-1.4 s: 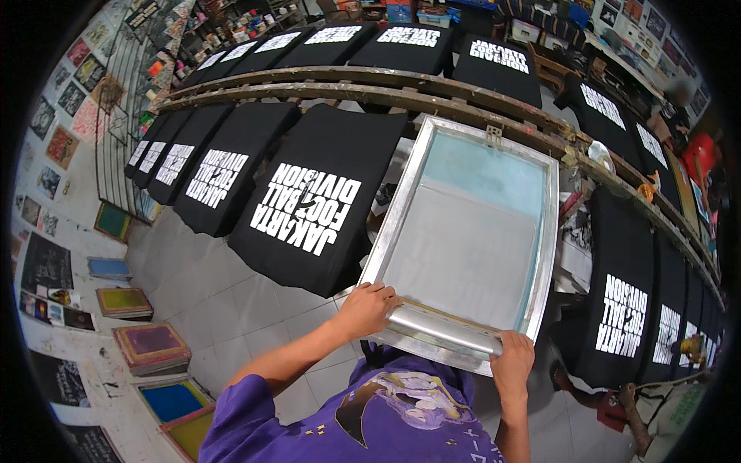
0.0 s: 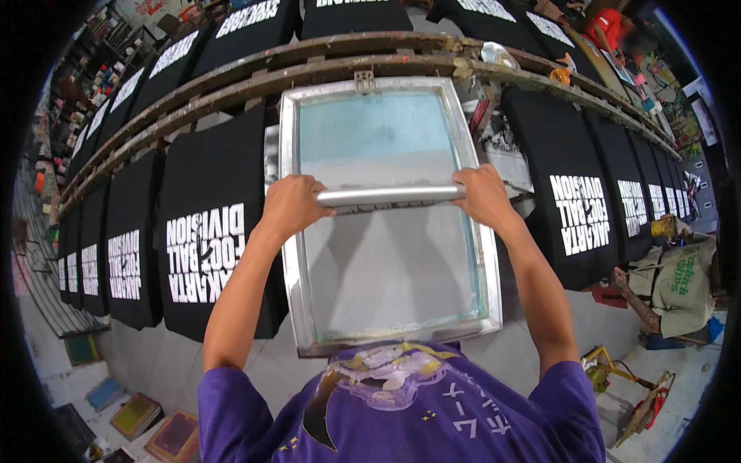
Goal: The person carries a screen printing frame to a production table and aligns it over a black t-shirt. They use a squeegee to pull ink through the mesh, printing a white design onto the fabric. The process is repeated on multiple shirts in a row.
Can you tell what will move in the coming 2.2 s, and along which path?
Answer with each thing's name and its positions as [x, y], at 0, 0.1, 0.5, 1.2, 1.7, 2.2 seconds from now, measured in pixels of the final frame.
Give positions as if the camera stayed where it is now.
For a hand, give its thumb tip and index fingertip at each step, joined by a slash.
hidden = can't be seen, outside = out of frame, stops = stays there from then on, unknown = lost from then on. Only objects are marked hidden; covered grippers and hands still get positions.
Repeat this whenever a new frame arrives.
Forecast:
aluminum squeegee with yellow blade: [390, 197] [394, 247] [395, 320] [396, 320] [394, 300] [380, 150]
left hand: [325, 213]/[320, 196] [325, 261]/[324, 239] [332, 341]/[341, 318] [333, 343]/[341, 322] [337, 325]/[342, 306] [320, 168]/[314, 150]
right hand: [459, 201]/[456, 184] [471, 247]/[463, 230] [469, 316]/[464, 304] [468, 316]/[463, 306] [462, 304]/[459, 294] [451, 157]/[446, 140]

